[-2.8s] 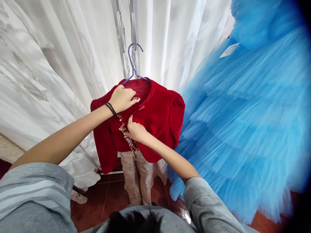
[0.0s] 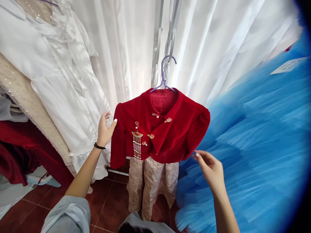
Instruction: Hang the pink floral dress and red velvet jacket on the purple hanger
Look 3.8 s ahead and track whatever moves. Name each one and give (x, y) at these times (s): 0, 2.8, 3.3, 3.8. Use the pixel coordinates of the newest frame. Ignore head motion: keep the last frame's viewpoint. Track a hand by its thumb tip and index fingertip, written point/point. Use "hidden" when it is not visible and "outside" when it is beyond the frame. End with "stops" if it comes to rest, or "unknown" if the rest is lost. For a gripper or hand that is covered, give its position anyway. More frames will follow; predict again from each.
pink floral dress: (152, 183) (153, 157) (152, 151) (156, 154)
left hand: (116, 120)/(110, 112) (129, 147)/(128, 147) (129, 145)/(128, 142) (128, 105)/(126, 99)

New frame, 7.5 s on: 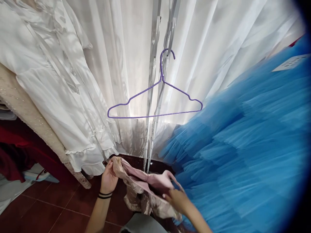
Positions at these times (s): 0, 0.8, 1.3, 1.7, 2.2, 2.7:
pink floral dress: (146, 193) (122, 167) (132, 155) (141, 150) (156, 144) (163, 142)
left hand: (114, 162)/(114, 158) (100, 117)/(95, 108) (125, 112)/(119, 104) (122, 108)/(118, 102) (122, 105)/(120, 99) (124, 105)/(120, 101)

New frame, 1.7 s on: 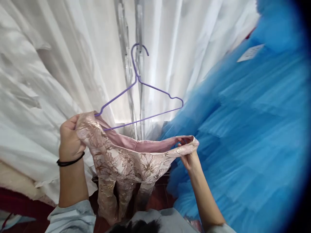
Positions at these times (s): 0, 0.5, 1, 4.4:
pink floral dress: (129, 168) (144, 156) (151, 152) (136, 149)
left hand: (97, 121)/(91, 114) (97, 116)/(94, 110) (100, 116)/(95, 112) (126, 184)/(127, 181)
right hand: (185, 139)/(184, 137) (188, 113)/(187, 112) unknown

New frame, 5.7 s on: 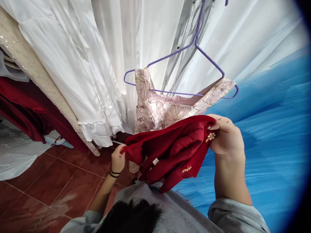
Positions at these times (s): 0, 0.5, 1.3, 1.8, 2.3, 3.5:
red velvet jacket: (168, 150) (106, 169) (108, 89) (149, 103) (147, 110) (151, 107)

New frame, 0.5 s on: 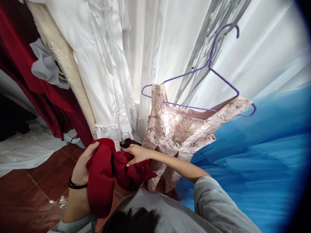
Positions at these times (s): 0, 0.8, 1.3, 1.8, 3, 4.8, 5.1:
red velvet jacket: (114, 172) (127, 98) (162, 113) (159, 119) (163, 117) (167, 113) (174, 110)
right hand: (126, 167)/(118, 153) (140, 63)/(136, 61) (174, 48)/(181, 50) (242, 27)/(225, 34) unknown

